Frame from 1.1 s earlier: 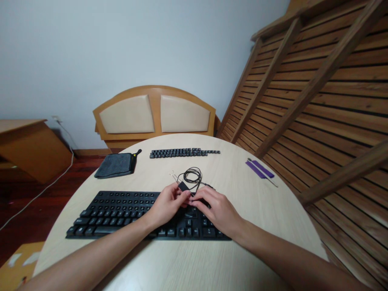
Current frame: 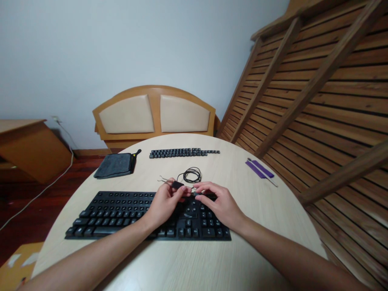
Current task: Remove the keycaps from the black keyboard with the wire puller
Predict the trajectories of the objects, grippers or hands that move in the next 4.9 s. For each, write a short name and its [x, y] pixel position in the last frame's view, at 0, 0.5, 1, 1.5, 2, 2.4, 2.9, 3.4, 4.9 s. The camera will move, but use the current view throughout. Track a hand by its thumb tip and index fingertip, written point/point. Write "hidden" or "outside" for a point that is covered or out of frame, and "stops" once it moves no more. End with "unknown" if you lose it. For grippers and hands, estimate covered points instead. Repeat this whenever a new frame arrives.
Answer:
black keyboard: [150, 216] [150, 216] [150, 216] [150, 216] [150, 216] [146, 215] [144, 215] stops
wire keycap puller with black handle: [178, 186] [184, 189] [184, 190] [185, 190] [186, 190] [185, 188] [188, 190] [192, 198] [189, 191]
black keycap: [196, 194] [215, 164] [212, 155] stops
left hand: [189, 186]/[187, 190] [192, 193]/[191, 196] [193, 194]/[192, 198] [193, 194]/[192, 198] [193, 195]/[192, 197] [192, 193]/[191, 197] [193, 195]/[189, 201] [195, 204]/[191, 209] [194, 197]/[191, 200]
right hand: [197, 195]/[196, 193] [215, 168]/[213, 164] [215, 157]/[211, 154] [212, 156]/[209, 153] [207, 181]/[207, 173] [208, 248]/[196, 192] [201, 243]/[194, 200] [197, 227]/[195, 205] [196, 209]/[193, 206]

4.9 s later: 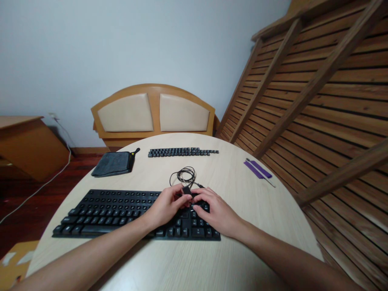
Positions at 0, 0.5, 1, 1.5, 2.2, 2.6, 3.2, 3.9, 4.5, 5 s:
black keyboard: [140, 214] [140, 214] [140, 214] [140, 214] [140, 214] [140, 214] [140, 214] [140, 214] [133, 216] [132, 216]
black keycap: [192, 205] [193, 205] [193, 206] [191, 204] [213, 156] [211, 154] stops
right hand: [194, 208]/[191, 206] [193, 210]/[194, 201] [194, 209]/[190, 206] [193, 210]/[188, 206] [214, 158]/[213, 156] [214, 156]/[212, 153] [214, 156]/[211, 152] [210, 204]/[205, 181] [207, 245]/[191, 193] [199, 197]/[196, 190]

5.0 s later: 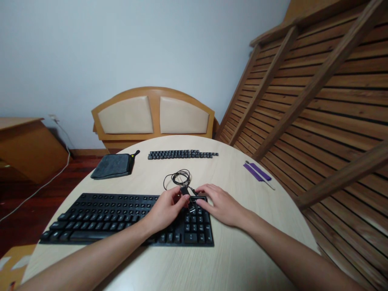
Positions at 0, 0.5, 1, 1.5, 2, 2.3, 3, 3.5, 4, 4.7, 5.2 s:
wire keycap puller with black handle: [184, 191] [184, 191] [184, 191] [185, 191] [184, 190] [186, 192] [189, 195] [193, 204] [184, 190] stops
left hand: [190, 195]/[188, 202] [190, 195]/[187, 202] [190, 195]/[188, 202] [189, 195]/[187, 202] [190, 195]/[188, 201] [191, 196]/[188, 203] [192, 201]/[187, 209] [193, 208]/[188, 215] [191, 196]/[188, 203] stops
right hand: [199, 200]/[196, 192] [211, 163]/[213, 155] [210, 162]/[211, 155] [210, 164]/[213, 156] [204, 225]/[200, 194] [207, 250]/[196, 197] [196, 216]/[195, 211] [195, 215]/[192, 210] [193, 213]/[193, 209] [193, 209]/[192, 203] [190, 206]/[188, 207]

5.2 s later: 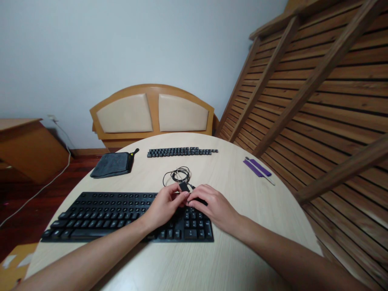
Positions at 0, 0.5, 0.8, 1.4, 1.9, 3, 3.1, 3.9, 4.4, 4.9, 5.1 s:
wire keycap puller with black handle: [183, 187] [183, 186] [184, 187] [185, 189] [185, 188] [187, 190] [187, 190] [186, 188] [189, 193] stops
black keycap: [189, 201] [200, 183] [213, 163] [214, 154] stops
right hand: [190, 203]/[188, 204] [200, 181]/[199, 183] [213, 165]/[211, 162] [215, 156]/[213, 154] [215, 154]/[213, 152] [215, 251]/[197, 192] [212, 252]/[194, 194] [204, 251]/[189, 195] [204, 250]/[190, 197] [195, 214]/[193, 207] [194, 211]/[195, 208]

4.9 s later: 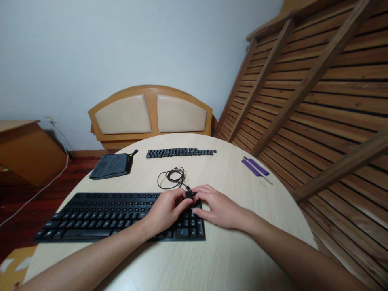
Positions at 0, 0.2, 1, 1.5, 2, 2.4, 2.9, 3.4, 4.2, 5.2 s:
wire keycap puller with black handle: [189, 195] [189, 192] [184, 188] [183, 186] [183, 186] stops
black keycap: hidden hidden [192, 203] [191, 201] [192, 202] [191, 201] [189, 204] [208, 168] [217, 153] [215, 153]
left hand: [191, 200]/[188, 207] [190, 198]/[188, 206] [190, 193]/[186, 200] [189, 192]/[186, 197] [190, 192]/[186, 198] stops
right hand: [194, 213]/[192, 207] [193, 211]/[194, 208] [190, 208]/[193, 205] [191, 205]/[191, 196] [192, 207]/[190, 202] [190, 206]/[191, 200] [188, 208]/[188, 205] [208, 171]/[206, 168] [218, 156]/[216, 153] [214, 155]/[214, 152]

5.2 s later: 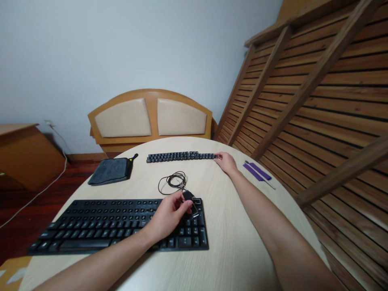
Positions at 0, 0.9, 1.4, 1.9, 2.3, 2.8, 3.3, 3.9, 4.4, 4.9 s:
wire keycap puller with black handle: [187, 195] [188, 195] [188, 194] [194, 191] [193, 191] [197, 198] [196, 197] [191, 190] stops
black keycap: hidden hidden hidden hidden hidden hidden [200, 215] [200, 207] [221, 171] [221, 164]
left hand: [192, 200]/[190, 207] [192, 201]/[190, 208] [193, 201]/[191, 206] [200, 197]/[198, 203] [197, 198]/[195, 204] [200, 203]/[198, 211] [199, 202]/[196, 210] [198, 194]/[194, 201] stops
right hand: [215, 159]/[215, 156] [215, 160]/[216, 155] [202, 204]/[200, 186] [202, 253]/[195, 204] [199, 228]/[196, 207] [199, 230]/[199, 213] [198, 222]/[201, 215] [197, 221]/[197, 211] [219, 169]/[218, 167] unknown

